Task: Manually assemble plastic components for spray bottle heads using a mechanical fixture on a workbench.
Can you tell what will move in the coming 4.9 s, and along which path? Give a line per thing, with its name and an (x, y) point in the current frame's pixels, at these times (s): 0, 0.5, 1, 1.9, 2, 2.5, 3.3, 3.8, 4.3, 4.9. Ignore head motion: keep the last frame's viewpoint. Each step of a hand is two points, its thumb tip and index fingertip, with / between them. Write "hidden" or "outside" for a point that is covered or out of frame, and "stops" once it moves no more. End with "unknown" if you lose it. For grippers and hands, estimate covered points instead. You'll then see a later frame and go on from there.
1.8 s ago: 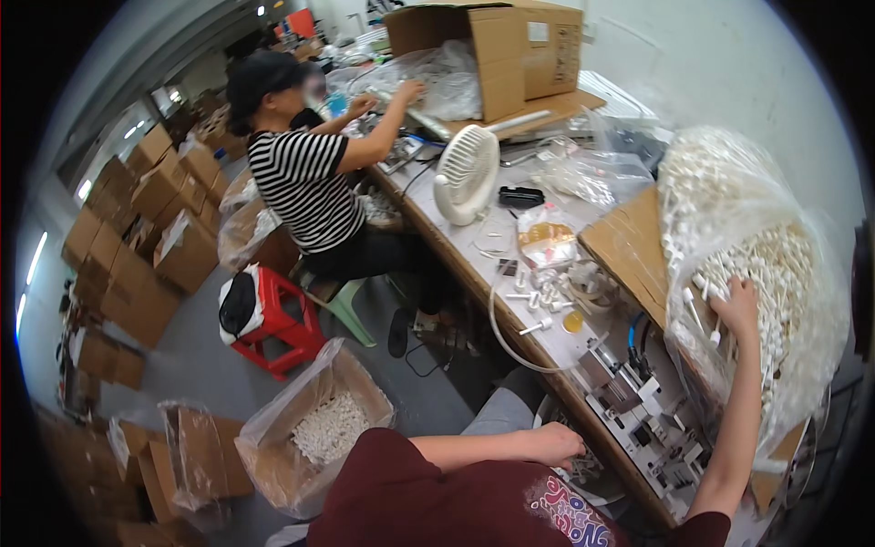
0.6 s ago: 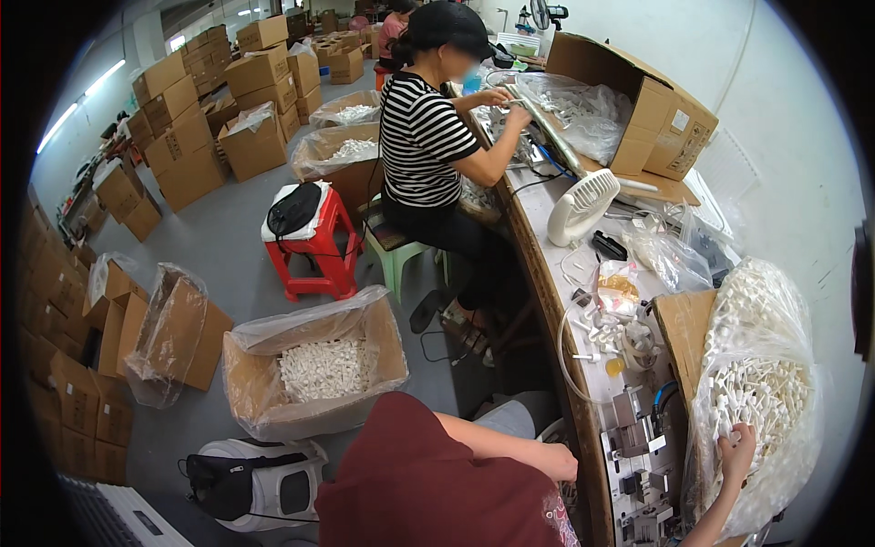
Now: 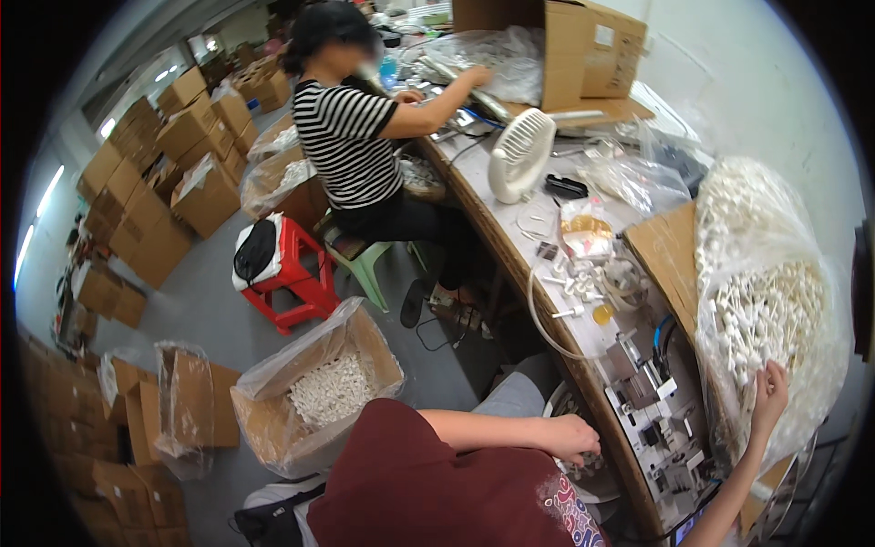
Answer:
white plastic cap with stem: hidden (767, 384) (763, 409) (698, 475) (693, 478) (677, 464) (657, 432) (657, 433) (654, 426) (656, 426)
left hand: (575, 467)/(595, 454) (609, 464)/(626, 452) (648, 452)/(672, 420) (623, 455)/(640, 446) (620, 456)/(638, 448) (626, 447)/(643, 440) (717, 366)/(728, 355) (722, 354)/(727, 342) (719, 350)/(719, 337) (742, 349)/(737, 340)
right hand: (762, 376)/(768, 366) (767, 393)/(772, 379) (764, 418)/(773, 399) (677, 474)/(697, 469) (671, 477)/(692, 471) (654, 470)/(676, 465) (629, 453)/(642, 447) (633, 454)/(644, 449) (627, 447)/(640, 442) (635, 446)/(637, 446)

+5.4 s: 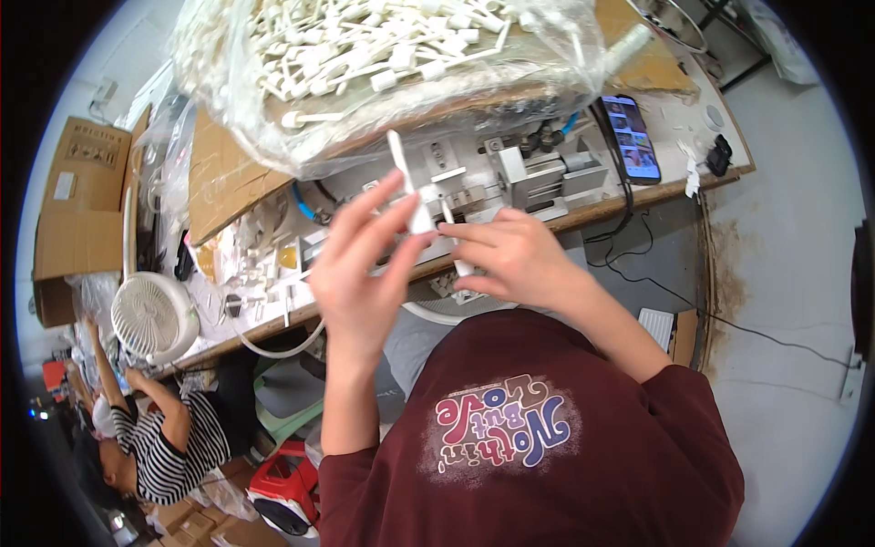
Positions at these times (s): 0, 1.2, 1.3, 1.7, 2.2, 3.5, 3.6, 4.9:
white plastic cap with stem: (412, 196) (446, 211) (445, 211) (452, 236) (448, 213) hidden hidden hidden
white plastic cap with stem: hidden (429, 55) (438, 103) (478, 170) (515, 191) (443, 207) (442, 207) hidden
left hand: (422, 234)/(411, 197) (457, 255)/(454, 233) (456, 254)/(454, 229) (459, 270)/(449, 241) (461, 253)/(460, 231) (405, 77)/(385, 73) (405, 78)/(385, 72) (460, 255)/(454, 232)
right hand: (462, 272)/(462, 252) (450, 61)/(440, 46) (460, 99)/(447, 82) (482, 231)/(465, 207) (495, 222)/(510, 191) (457, 250)/(455, 239) (455, 250)/(455, 238) (451, 182)/(444, 156)

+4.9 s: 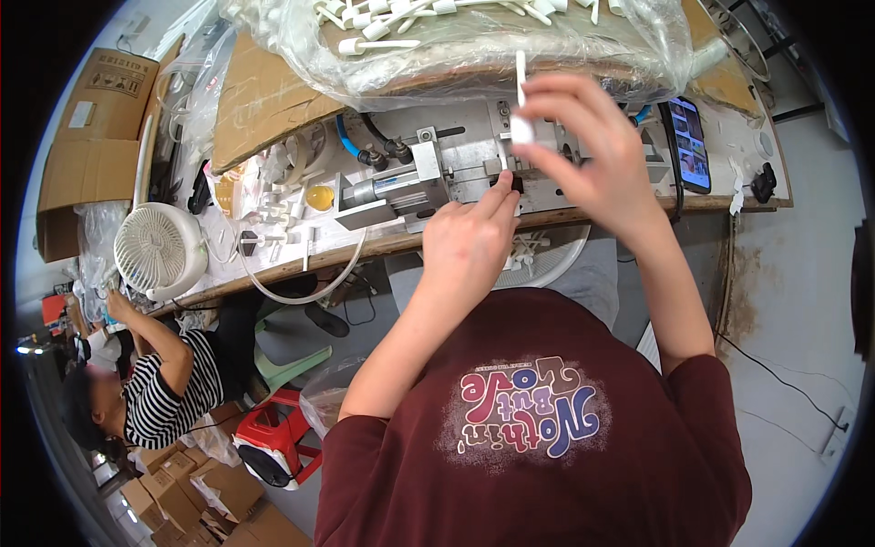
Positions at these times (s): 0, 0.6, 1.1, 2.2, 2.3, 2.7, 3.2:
white plastic cap with stem: (521, 109) (502, 167) (510, 195) hidden hidden hidden hidden
white plastic cap with stem: (368, 46) (384, 41) (463, 132) (482, 186) (484, 189) hidden hidden
white plastic cap with stem: hidden hidden hidden (538, 19) (535, 69) (513, 163) (519, 160)
white plastic cap with stem: hidden hidden hidden (561, 33) (558, 78) (559, 152) (609, 155)
white plastic cap with stem: hidden hidden hidden (576, 50) (570, 106) (567, 209) (617, 202)
left hand: (511, 220)/(511, 196) (375, 47)/(362, 33) (490, 168)/(470, 132) (533, 216)/(517, 180) (537, 200)/(508, 153) (528, 208)/(511, 170) (525, 216)/(523, 198)
right hand: (528, 141)/(528, 113) (521, 216)/(515, 203) (506, 67)/(507, 37) (572, 45)/(544, 8) (565, 73)/(541, 44) (557, 158)/(539, 124) (602, 161)/(609, 144)

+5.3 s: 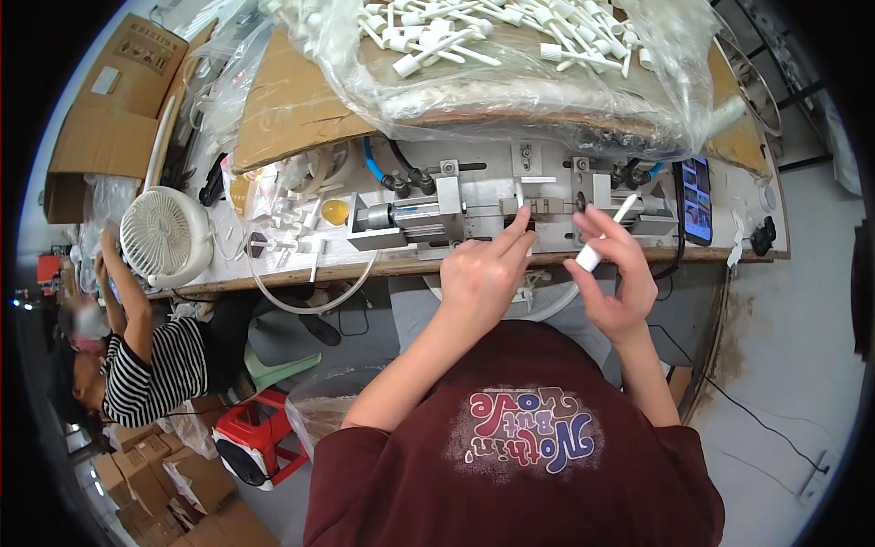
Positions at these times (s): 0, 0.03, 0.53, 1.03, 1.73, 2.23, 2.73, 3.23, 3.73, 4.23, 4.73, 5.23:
white plastic cap with stem: (522, 212) (522, 213) (514, 246) hidden hidden hidden hidden hidden hidden hidden hidden hidden
white plastic cap with stem: (600, 241) (596, 241) (535, 231) (521, 211) (512, 306) hidden hidden hidden hidden hidden hidden hidden
white plastic cap with stem: (421, 57) (421, 57) (421, 57) (463, 119) (516, 214) (519, 204) (533, 236) hidden hidden hidden hidden hidden
white plastic cap with stem: hidden hidden hidden hidden hidden (601, 44) (558, 232) (519, 213) (520, 211) hidden hidden hidden
white plastic cap with stem: hidden hidden hidden hidden hidden hidden hidden (568, 226) (569, 247) (516, 228) (518, 213) hidden
white plastic cap with stem: hidden hidden hidden hidden hidden (591, 11) (597, 154) (642, 198) (637, 203) (618, 207) (564, 273) (517, 242)
white plastic cap with stem: hidden hidden hidden hidden hidden hidden (614, 190) (631, 226) (629, 237) (620, 246) (604, 269) (617, 242)
left hand: (525, 262)/(528, 237) (525, 261)/(528, 237) (459, 118)/(448, 98) (450, 56)/(442, 46) (513, 264)/(519, 235) (517, 259)/(523, 235) (536, 265)/(540, 204) (520, 264)/(524, 240) (523, 262)/(528, 235) (518, 273)/(524, 249) (522, 262)/(527, 235) (522, 277)/(524, 252)
right hand: (569, 263)/(595, 232) (565, 264)/(588, 237) (537, 268)/(541, 249) (524, 258)/(523, 241) (567, 51)/(563, 21) (577, 50)/(590, 37) (577, 186)/(565, 187) (595, 211)/(581, 201) (596, 224)/(589, 215) (586, 232)/(584, 213) (585, 256)/(586, 234) (584, 246)/(602, 207)

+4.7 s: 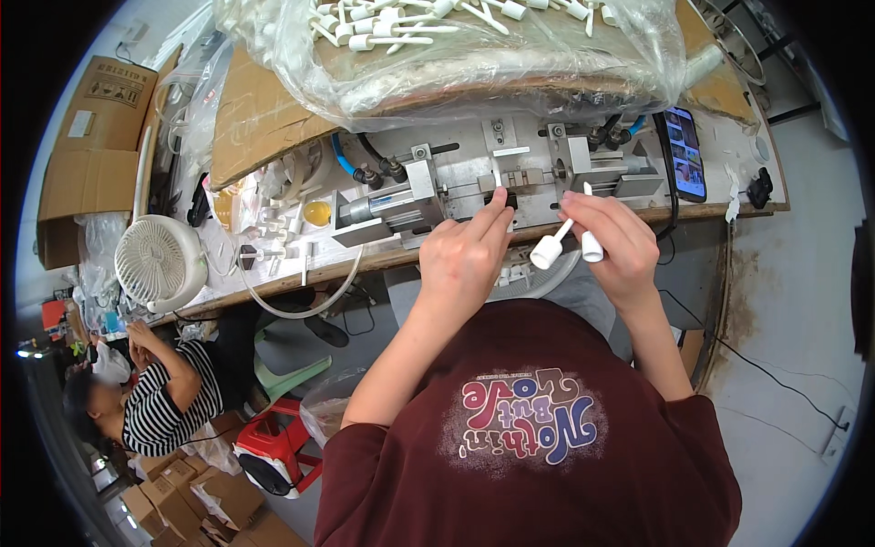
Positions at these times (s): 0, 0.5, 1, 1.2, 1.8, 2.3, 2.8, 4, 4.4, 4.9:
white plastic cap with stem: (552, 245) (500, 218) (499, 185) (501, 192) hidden hidden hidden hidden hidden hidden
white plastic cap with stem: (591, 235) (599, 204) (566, 209) (543, 219) (499, 182) (496, 235) hidden hidden hidden hidden
white plastic cap with stem: hidden hidden hidden hidden hidden (437, 140) (501, 199) hidden hidden hidden
white plastic cap with stem: hidden hidden hidden hidden hidden hidden hidden (605, 170) (539, 207) (500, 186)
left hand: (510, 238)/(510, 210) (510, 254)/(508, 227) (509, 235)/(508, 211) (501, 217)/(492, 187) (411, 47)/(394, 25) (462, 166)/(446, 132) (505, 245)/(508, 221) (504, 234)/(509, 213) (506, 220)/(497, 193) (400, 46)/(394, 25)
right hand: (572, 225)/(570, 202) (569, 214)/(581, 171) (552, 235)/(561, 207) (543, 251)/(548, 228) (513, 229)/(508, 214) (497, 60)/(504, 32) (460, 30)/(456, 20) (632, 162)/(580, 146) (545, 242)/(546, 216) (516, 231)/(513, 222)

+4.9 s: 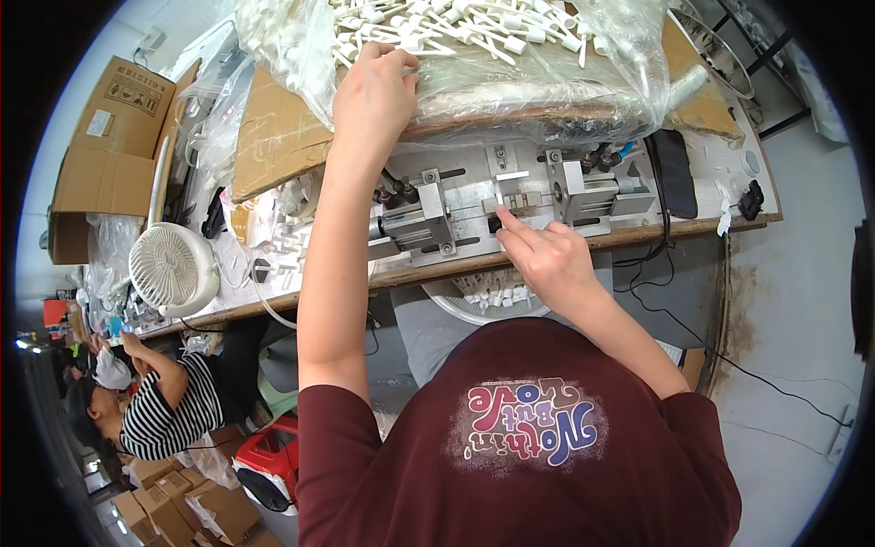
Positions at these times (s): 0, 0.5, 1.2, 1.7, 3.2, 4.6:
white plastic cap with stem: (413, 53) (415, 70) (501, 233) (502, 209) hidden hidden
white plastic cap with stem: hidden hidden hidden (519, 59) (502, 209) hidden
white plastic cap with stem: hidden hidden hidden hidden (598, 194) (502, 254)
left hand: (411, 77)/(405, 56) (418, 79)/(409, 59) (508, 267)/(501, 236) (509, 255)/(510, 233) (513, 253)/(508, 230) (477, 191)/(460, 154)
right hand: (517, 251)/(514, 242) (500, 154)/(509, 130) (498, 60)/(470, 18) (536, 64)/(538, 57) (583, 218)/(587, 178) (548, 99)/(557, 70)

